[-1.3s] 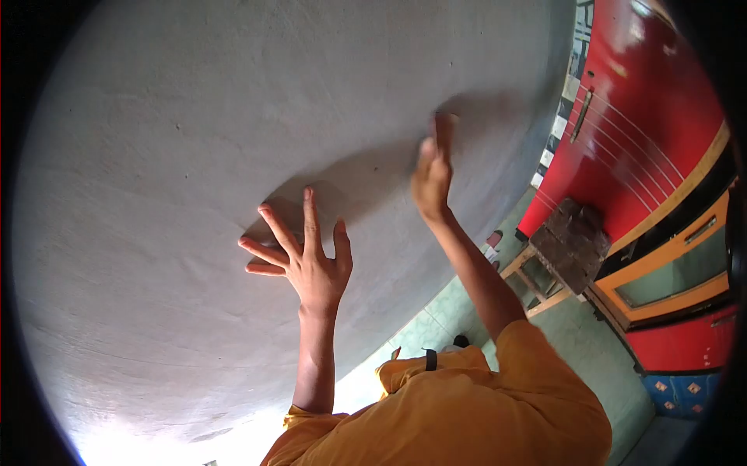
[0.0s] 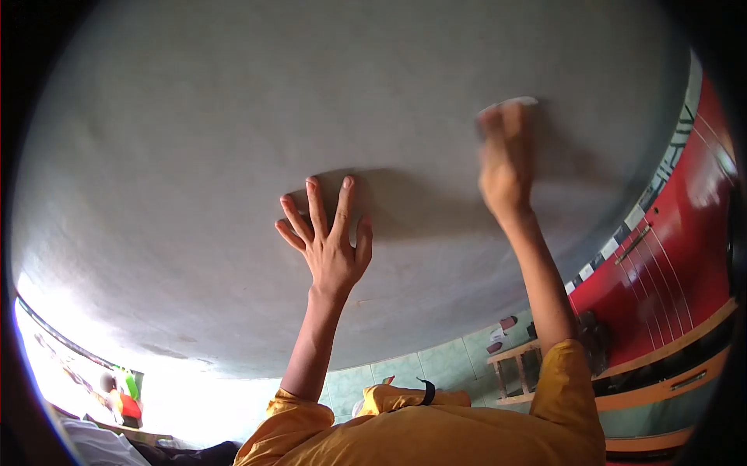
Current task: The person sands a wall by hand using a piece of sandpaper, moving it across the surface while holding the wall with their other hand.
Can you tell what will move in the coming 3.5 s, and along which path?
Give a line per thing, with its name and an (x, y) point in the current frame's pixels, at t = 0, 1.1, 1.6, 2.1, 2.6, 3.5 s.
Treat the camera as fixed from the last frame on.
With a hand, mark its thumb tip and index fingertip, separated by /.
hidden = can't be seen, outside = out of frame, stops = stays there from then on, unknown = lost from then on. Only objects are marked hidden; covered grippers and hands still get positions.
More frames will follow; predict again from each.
piece of sandpaper: (507, 112) (203, 225) (203, 264) (202, 273) (195, 234) (283, 331)
left hand: (361, 218)/(347, 181) (241, 300)/(219, 283) (245, 306)/(214, 290) (254, 306)/(217, 290) unknown
right hand: (473, 147)/(462, 128) (220, 243)/(198, 231) (221, 267)/(199, 265) (223, 284)/(203, 281) (216, 258)/(192, 252) (263, 333)/(271, 321)

